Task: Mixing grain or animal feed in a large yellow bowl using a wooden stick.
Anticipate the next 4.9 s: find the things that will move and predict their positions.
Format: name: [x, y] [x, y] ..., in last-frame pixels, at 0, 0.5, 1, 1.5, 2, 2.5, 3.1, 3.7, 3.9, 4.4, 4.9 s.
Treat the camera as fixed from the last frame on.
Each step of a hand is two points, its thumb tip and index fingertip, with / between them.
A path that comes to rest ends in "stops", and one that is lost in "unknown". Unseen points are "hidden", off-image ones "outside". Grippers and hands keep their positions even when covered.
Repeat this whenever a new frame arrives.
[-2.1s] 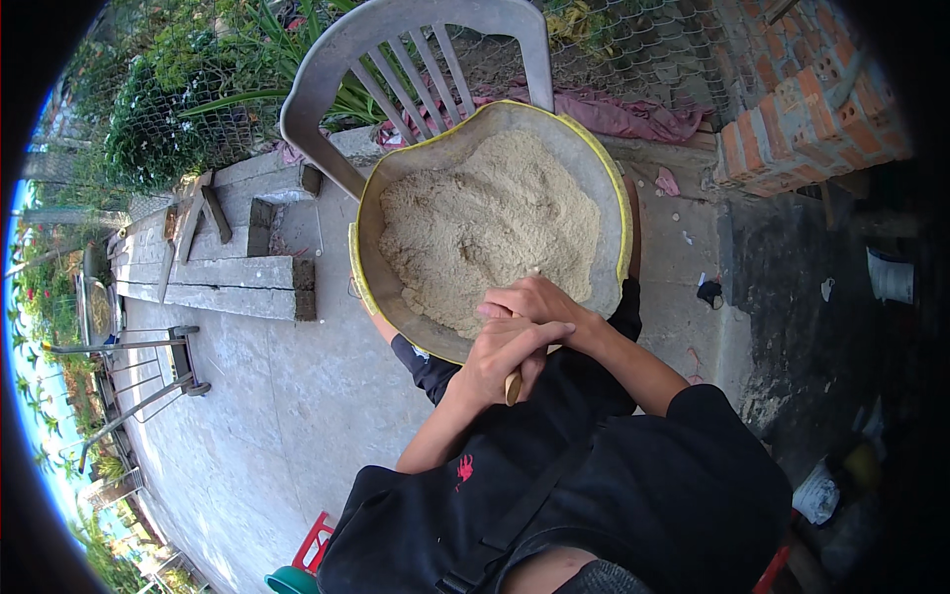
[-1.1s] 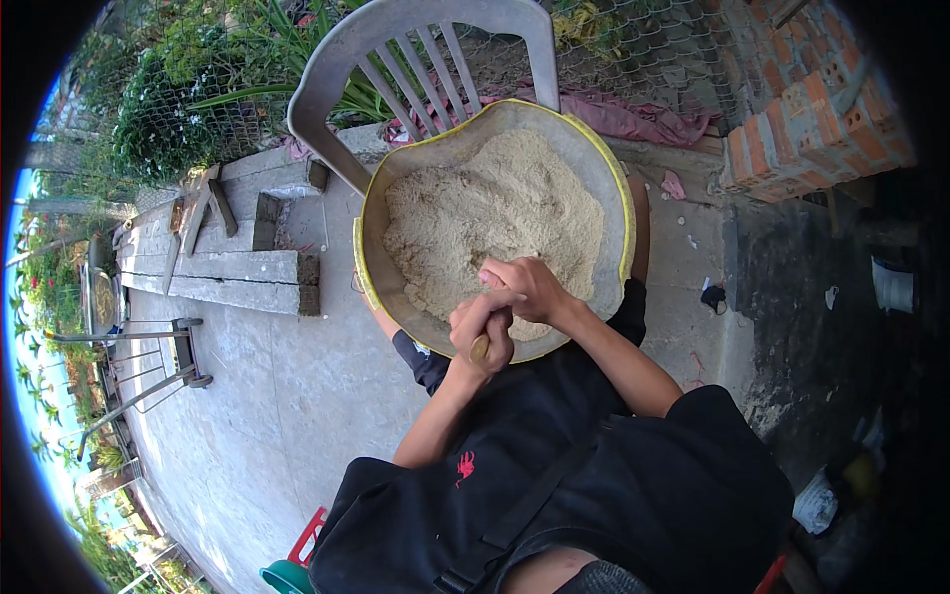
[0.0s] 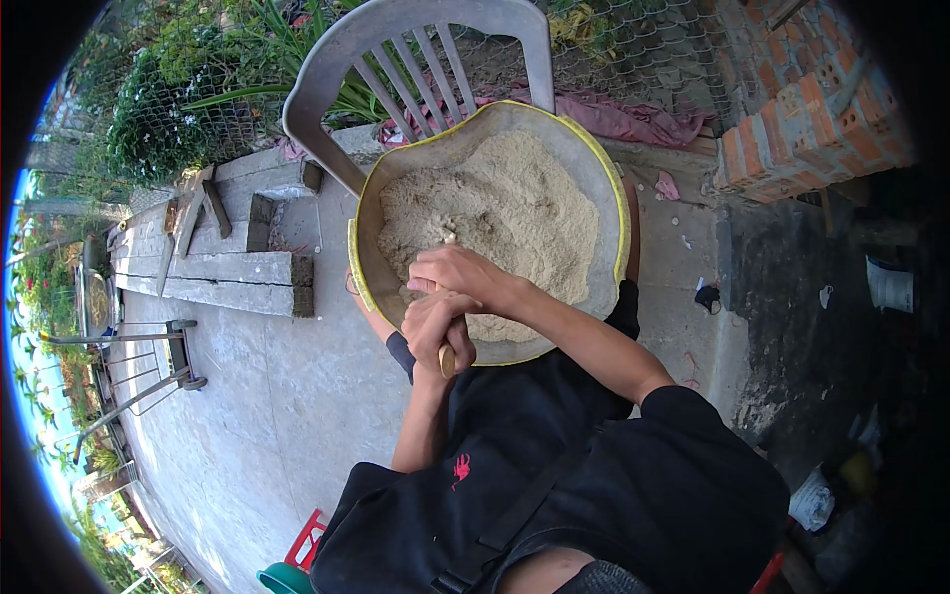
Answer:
wooden stick: [447, 356] [438, 355] [446, 335] [435, 334] [429, 345] [456, 364] [463, 331] [469, 341] [441, 310] [465, 329] [433, 302]
left hand: [456, 305]/[472, 302] [460, 306]/[482, 310] [459, 298]/[475, 296] [449, 297]/[465, 303] [448, 309]/[468, 308] [473, 311]/[488, 312] [481, 285]/[503, 287] [486, 296]/[502, 297] [466, 275]/[485, 280] [479, 288]/[493, 291] [455, 264]/[473, 267]
right hand: [418, 289]/[434, 283] [474, 310]/[477, 302] [435, 320]/[439, 302] [461, 301]/[470, 298] [460, 310]/[463, 306] [447, 295]/[454, 288] [476, 313]/[472, 314] [452, 284]/[462, 280] [457, 297]/[464, 291] [456, 278]/[458, 275] [451, 276]/[451, 273]

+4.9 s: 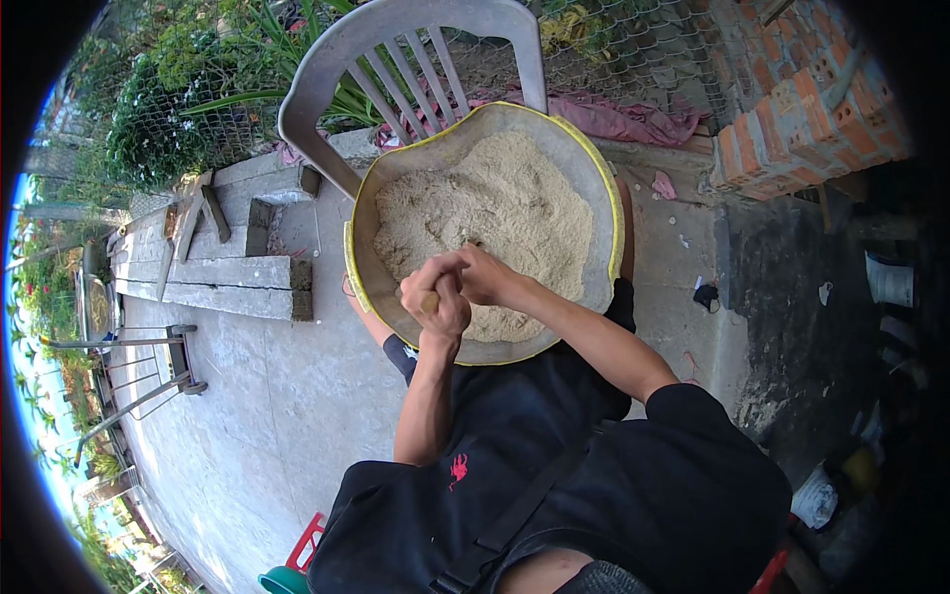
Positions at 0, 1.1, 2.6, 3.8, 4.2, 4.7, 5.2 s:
wooden stick: [429, 301] [501, 364] [381, 341] [487, 288] [460, 269] [440, 241] [450, 297]
left hand: [450, 263]/[469, 266] [523, 315]/[532, 306] [382, 290]/[402, 284] [493, 249]/[512, 254] [479, 254]/[493, 261] [443, 225]/[456, 226] [449, 259]/[467, 258]
right hand: [447, 276]/[448, 273] [469, 283]/[484, 278] [381, 299]/[386, 288] [490, 252]/[486, 245] [463, 293]/[459, 283] [403, 260]/[406, 257] [436, 257]/[448, 253]

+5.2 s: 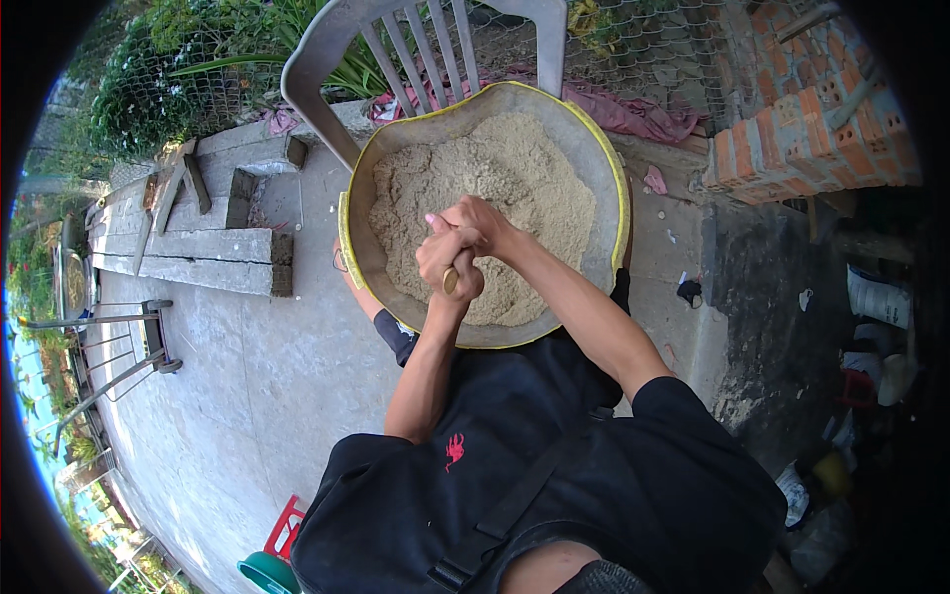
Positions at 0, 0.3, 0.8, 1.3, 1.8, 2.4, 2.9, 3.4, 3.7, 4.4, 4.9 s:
wooden stick: [450, 278] [431, 286] [438, 257] [431, 238] [433, 218] [484, 220] [502, 210] [430, 224] [392, 225] [461, 260] [378, 268]
left hand: [455, 237]/[473, 238] [443, 255]/[462, 261] [448, 217]/[467, 211] [462, 199]/[483, 199] [458, 211]/[477, 228] [476, 201]/[476, 203] [503, 187]/[505, 186] [453, 196]/[472, 200] [419, 217]/[438, 231] [469, 234]/[476, 231] [406, 245]/[427, 250]
right hand: [434, 235]/[446, 232] [431, 271]/[444, 271] [426, 190]/[451, 187] [484, 201]/[490, 209] [445, 257]/[450, 260] [392, 200]/[405, 211] [431, 167]/[452, 175] [474, 211]/[480, 213] [435, 261]/[440, 263] [419, 221]/[442, 224] [439, 265]/[444, 265]

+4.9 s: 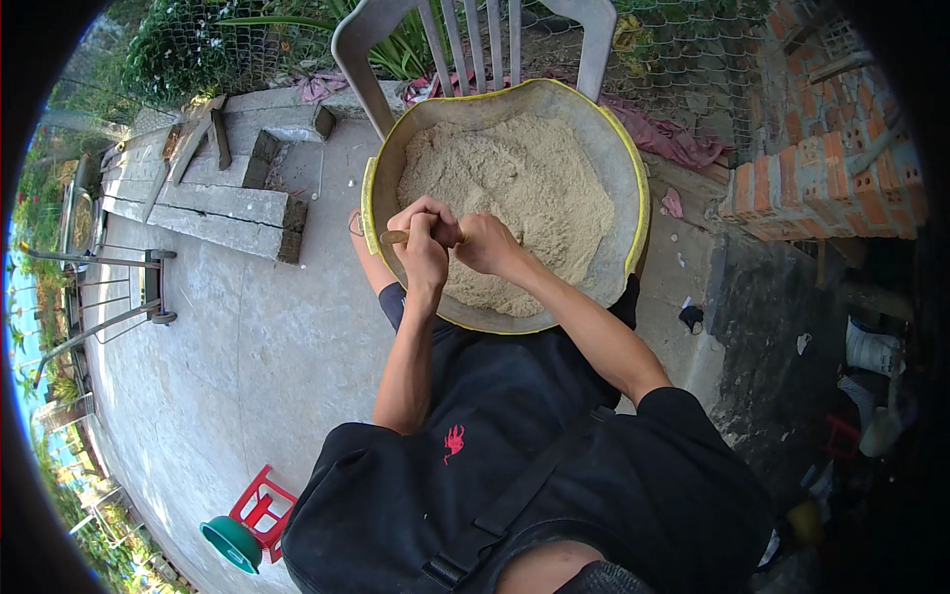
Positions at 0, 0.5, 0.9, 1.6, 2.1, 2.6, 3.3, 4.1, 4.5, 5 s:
wooden stick: [398, 236] [451, 280] [395, 275] [423, 216] [472, 188] [452, 212] [415, 206] [567, 272] [537, 226] [419, 257]
left hand: [432, 215]/[452, 224] [468, 249]/[479, 249] [425, 237]/[445, 233] [350, 208]/[373, 203] [403, 186]/[431, 184] [432, 191]/[454, 188] [387, 206]/[408, 204] [568, 317]/[582, 319] [547, 274]/[560, 272] [394, 270]/[419, 266]
right hand: [457, 246]/[462, 247] [439, 257]/[433, 245] [447, 244]/[443, 239] [418, 208]/[435, 214] [475, 180]/[484, 184] [436, 207]/[446, 214] [397, 194]/[412, 204] [540, 258]/[555, 268] [520, 210]/[533, 217] [403, 260]/[423, 262]

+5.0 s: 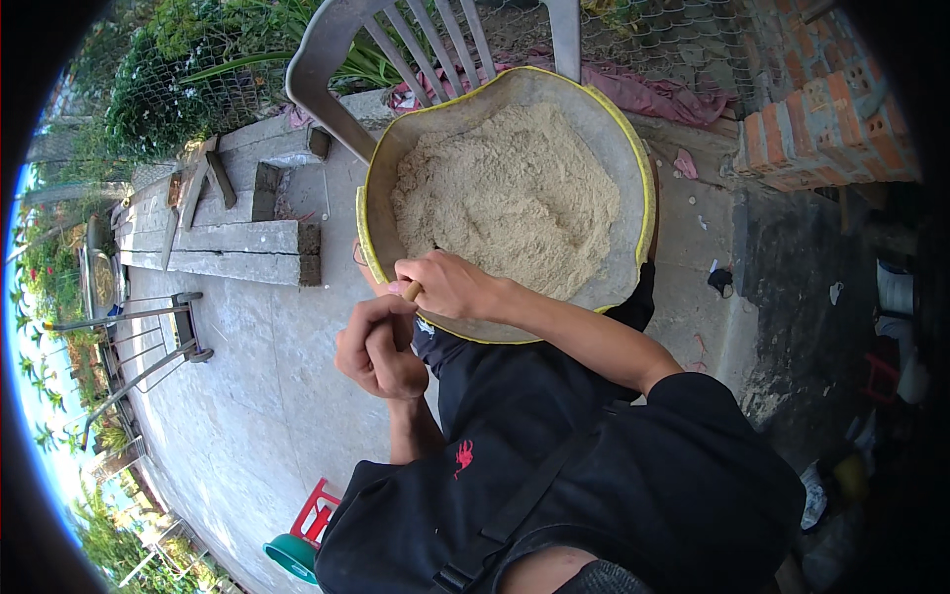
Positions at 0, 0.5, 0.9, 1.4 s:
wooden stick: [411, 291] [496, 294] [494, 246] [466, 287]
left hand: [382, 319]/[406, 309] [441, 298]/[467, 302] [464, 258]/[486, 259] [419, 276]/[446, 267]
right hand: [400, 291]/[421, 287] [499, 297]/[498, 296] [495, 242]/[497, 242] [463, 299]/[462, 294]

